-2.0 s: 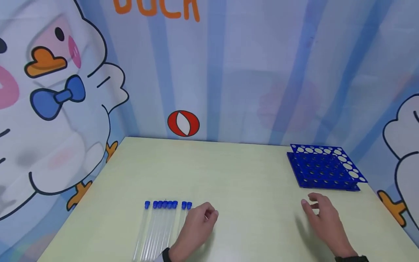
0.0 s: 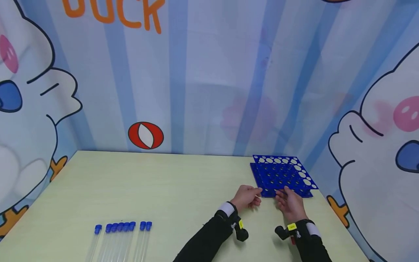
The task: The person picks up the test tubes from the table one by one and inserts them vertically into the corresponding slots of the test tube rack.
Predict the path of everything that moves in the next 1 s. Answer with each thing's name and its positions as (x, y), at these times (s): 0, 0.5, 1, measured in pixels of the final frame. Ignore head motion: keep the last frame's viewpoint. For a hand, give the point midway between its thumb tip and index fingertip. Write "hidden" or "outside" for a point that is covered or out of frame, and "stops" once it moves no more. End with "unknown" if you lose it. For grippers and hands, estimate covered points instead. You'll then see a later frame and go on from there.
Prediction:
blue test tube rack: (283, 176) (278, 182) (268, 198)
left hand: (257, 188) (252, 186) (241, 196)
right hand: (277, 183) (273, 190) (260, 209)

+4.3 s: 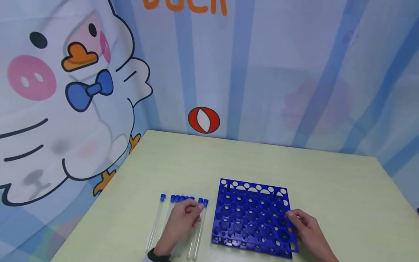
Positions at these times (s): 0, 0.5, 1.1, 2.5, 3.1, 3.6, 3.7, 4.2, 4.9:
clear test tube with blue cap: (155, 223) (155, 223) (155, 226) (153, 214) (163, 202) (181, 189) (186, 186) (216, 176) (252, 170)
left hand: (203, 203) (161, 198) (161, 210) (160, 199) (166, 189) (183, 181) (188, 179) (216, 170) (249, 166)

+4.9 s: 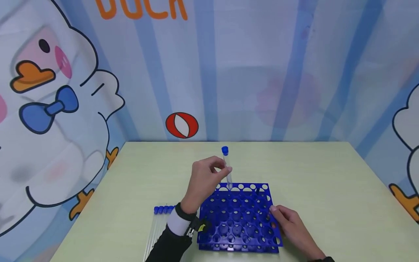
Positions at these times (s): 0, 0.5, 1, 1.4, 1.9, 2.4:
clear test tube with blue cap: (228, 169) (247, 168) (268, 167) (269, 172) (267, 182) (267, 181)
left hand: (227, 165) (246, 164) (266, 162) (268, 166) (265, 175) (264, 176)

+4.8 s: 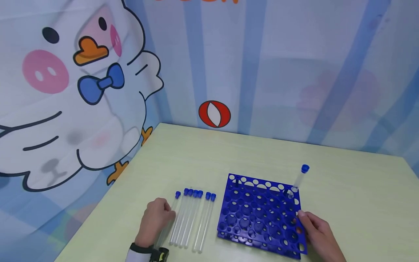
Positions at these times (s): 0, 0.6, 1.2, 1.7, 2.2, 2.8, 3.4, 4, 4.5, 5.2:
clear test tube with blue cap: (169, 220) (169, 214) (190, 184) (231, 171) (267, 166) (279, 168) (286, 177) (284, 181) stops
left hand: (173, 207) (174, 202) (191, 177) (230, 165) (264, 162) (275, 163) (283, 173) (280, 176) (280, 177) (248, 183)

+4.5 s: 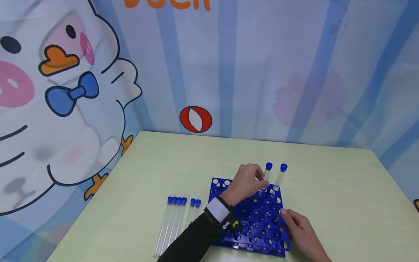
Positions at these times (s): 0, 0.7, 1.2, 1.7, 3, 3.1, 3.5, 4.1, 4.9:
clear test tube with blue cap: (162, 227) (162, 227) (162, 227) (161, 224) (171, 194) (176, 187) (199, 172) (234, 165) (249, 169)
left hand: (262, 176) (231, 185) (165, 204) (165, 213) (177, 190) (182, 186) (203, 170) (236, 165) (249, 168)

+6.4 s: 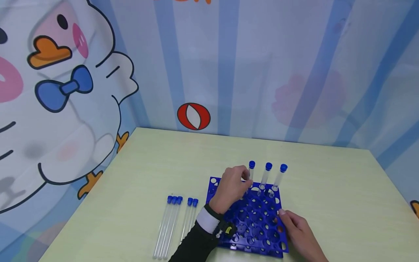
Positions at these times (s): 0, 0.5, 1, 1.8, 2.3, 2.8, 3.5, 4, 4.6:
clear test tube with blue cap: (162, 226) (162, 226) (162, 226) (162, 226) (162, 227) (163, 226) (193, 176) (218, 165) (235, 167)
left hand: (247, 175) (248, 176) (242, 178) (171, 204) (168, 213) (165, 218) (194, 175) (217, 163) (232, 163)

